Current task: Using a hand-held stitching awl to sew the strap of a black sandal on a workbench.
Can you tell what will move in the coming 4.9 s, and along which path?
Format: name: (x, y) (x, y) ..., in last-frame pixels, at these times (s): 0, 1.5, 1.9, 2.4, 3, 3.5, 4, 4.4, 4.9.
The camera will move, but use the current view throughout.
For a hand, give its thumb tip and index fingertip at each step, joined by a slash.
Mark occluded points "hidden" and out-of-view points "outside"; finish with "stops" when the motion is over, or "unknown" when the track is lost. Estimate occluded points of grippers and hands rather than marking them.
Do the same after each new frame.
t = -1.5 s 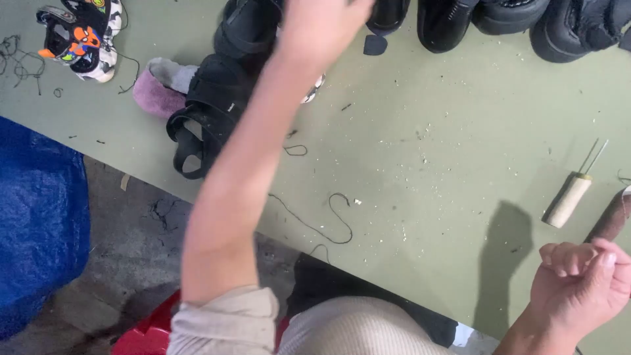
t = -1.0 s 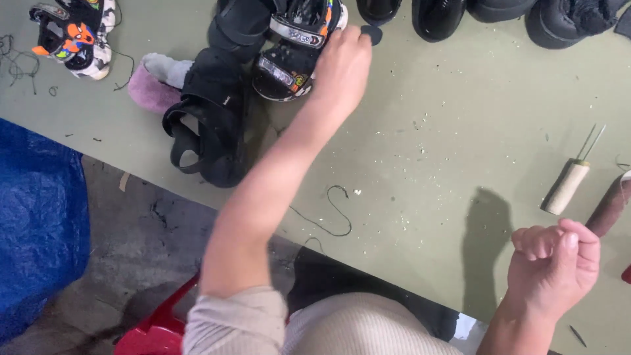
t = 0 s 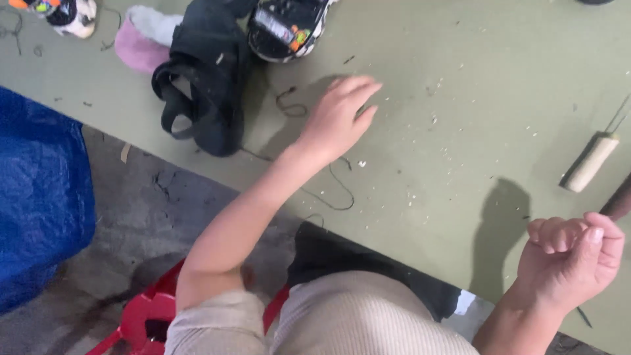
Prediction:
black strap sandal: (205, 77) (205, 77) (205, 77) (196, 96) (250, 139) (442, 137) (474, 135) (468, 133) (472, 143)
wooden-handled stitching awl: (596, 158) (596, 158) (596, 158) (596, 158) (596, 158) (596, 158) outside (536, 228) (499, 240)
long black thread: (342, 208) (288, 187) (311, 173) (391, 178) (397, 206) (496, 220) stops
left hand: (370, 107)/(378, 86) (383, 311)/(397, 297) (393, 319)/(413, 305) (210, 150)/(189, 136) (231, 203)/(232, 210) (406, 169)/(409, 164) (462, 172)/(460, 172) (446, 176)/(447, 167) (455, 224)/(446, 228)
right hand: (594, 230)/(589, 223) (446, 237)/(429, 240) (400, 231)/(388, 197) (548, 224)/(557, 196) (501, 231)/(491, 217) (570, 215)/(589, 199) (608, 149)/outside (515, 232)/(507, 211) (484, 247)/(485, 218)

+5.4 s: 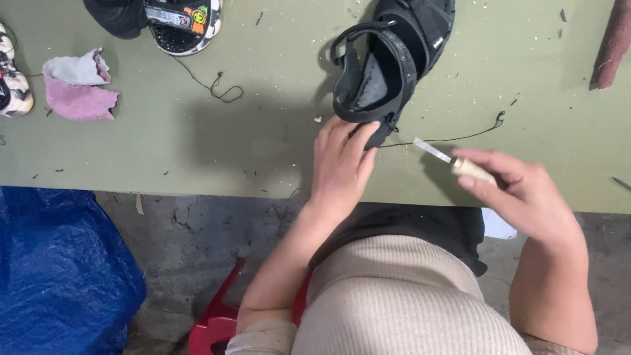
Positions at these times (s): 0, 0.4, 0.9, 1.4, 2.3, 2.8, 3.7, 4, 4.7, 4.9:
black strap sandal: (392, 64) (393, 61) (391, 63) (387, 63) (387, 63) (387, 63) (394, 60) (394, 58) (392, 48) (391, 44)
wooden-handled stitching awl: (467, 170) (434, 180) (434, 166) (448, 224) (482, 169) (475, 207) (464, 156) (487, 149) (462, 114) (455, 114)
long black thread: (449, 139) (449, 139) (429, 140) (436, 193) (407, 133) stops
left hand: (370, 149)/(375, 123) (343, 141)/(362, 115) (333, 144)/(336, 127) (399, 183)/(396, 156) (295, 198)/(300, 168) (380, 186)/(388, 182) (374, 122)/(359, 120) (370, 129)/(362, 126) (354, 115)/(355, 123) (350, 115)/(352, 118)
right hand: (464, 182)/(456, 155) (434, 194)/(421, 169) (434, 187)/(425, 154) (457, 243)/(436, 214) (488, 191)/(476, 159) (484, 230)/(466, 196) (475, 166)/(493, 156) (489, 154)/(533, 128) (467, 132)/(503, 102) (453, 128)/(473, 105)

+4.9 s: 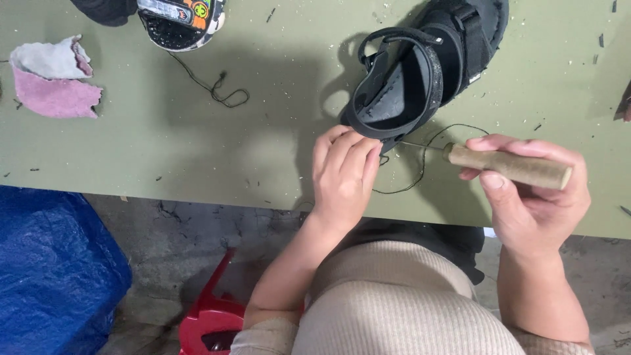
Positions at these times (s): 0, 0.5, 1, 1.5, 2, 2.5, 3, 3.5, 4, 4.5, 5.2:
black strap sandal: (426, 69) (422, 69) (423, 69) (424, 68) (424, 68) (424, 69) (425, 74) (425, 80) (423, 82) (422, 83) (425, 79)
wooden-handled stitching awl: (498, 163) (459, 186) (487, 157) (481, 156) (483, 157) (435, 210) (429, 172) (480, 150) (458, 195) (463, 189) (474, 159)
left hand: (372, 141)/(374, 145) (374, 143)/(374, 146) (373, 145)/(375, 149) (375, 147)/(376, 150) (374, 148)/(376, 149) (374, 146)/(375, 149) (374, 150)/(374, 151) (372, 154)/(385, 151) (374, 170)/(379, 166) (377, 169)/(370, 166) (384, 149)/(385, 152)
right hand: (490, 174)/(515, 151) (450, 203)/(472, 186) (485, 170)/(511, 152) (479, 168)/(501, 149) (482, 169)/(503, 150) (419, 214)/(436, 217) (404, 172)/(431, 156) (462, 147)/(499, 139) (435, 202)/(444, 189) (447, 200)/(463, 181) (459, 158)/(498, 153)

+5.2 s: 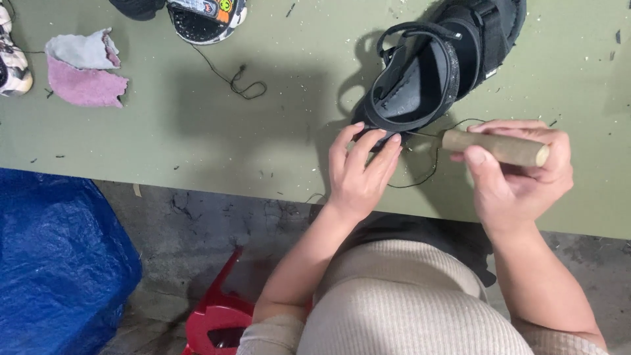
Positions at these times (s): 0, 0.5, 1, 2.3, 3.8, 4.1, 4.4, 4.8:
black strap sandal: (438, 69) (438, 68) (438, 68) (440, 68) (441, 67) (433, 67) (442, 57) (452, 52)
wooden-handled stitching awl: (485, 146) (477, 166) (494, 156) (503, 169) (474, 180) (476, 174) (479, 159) (500, 151)
long black thread: (437, 155) (437, 155) (437, 155) (437, 155) (280, 149) (260, 137) stops
left hand: (396, 139)/(396, 141) (391, 142)/(397, 141) (395, 143)/(388, 132) (392, 138)/(395, 140) (236, 161)/(210, 137) (369, 165)/(367, 136) (379, 139)/(383, 128) (392, 138)/(398, 126)
right hand: (470, 145)/(509, 141) (449, 174)/(496, 157) (494, 167)/(510, 149) (508, 180)/(526, 163) (470, 195)/(490, 179) (471, 185)/(487, 169) (470, 172)/(490, 150) (492, 160)/(514, 141)

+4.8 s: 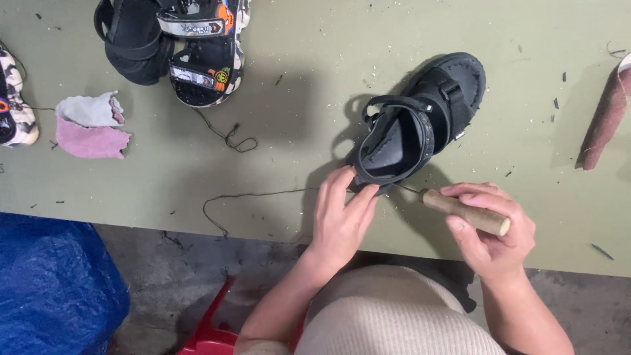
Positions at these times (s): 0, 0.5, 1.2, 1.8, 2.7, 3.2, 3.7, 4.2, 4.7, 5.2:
wooden-handled stitching awl: (458, 209) (457, 216) (469, 221) (475, 207) (442, 237) (432, 235) (431, 236) (430, 236) (428, 230) (414, 205)
left hand: (369, 192)/(374, 183) (373, 196)/(375, 186) (382, 188)/(377, 178) (373, 183)/(373, 182) (366, 184)/(370, 182) stops
right hand: (452, 217)/(469, 201) (441, 219)/(456, 204) (451, 225)/(462, 209) (467, 211)/(471, 193) (423, 233)/(442, 231) (413, 230)/(429, 229) (411, 232)/(432, 232) (411, 232)/(430, 232) (403, 215)/(423, 215) (388, 187)/(409, 192)

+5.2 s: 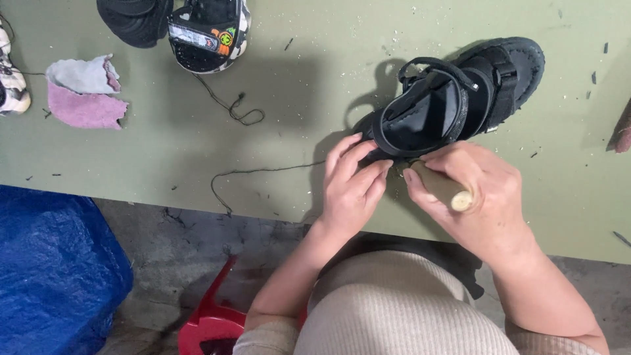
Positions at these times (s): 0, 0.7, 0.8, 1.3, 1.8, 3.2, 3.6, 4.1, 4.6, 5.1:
wooden-handled stitching awl: (440, 184) (463, 202) (463, 202) (460, 159) (451, 186) (495, 186) (481, 194) (488, 197) stops
right hand: (410, 164)/(435, 170) (433, 191)/(453, 180) (430, 193)/(452, 180) (423, 160)/(434, 156) (425, 186)/(432, 165) (471, 183)/(489, 170) (455, 190)/(473, 176) (460, 191)/(479, 180) stops

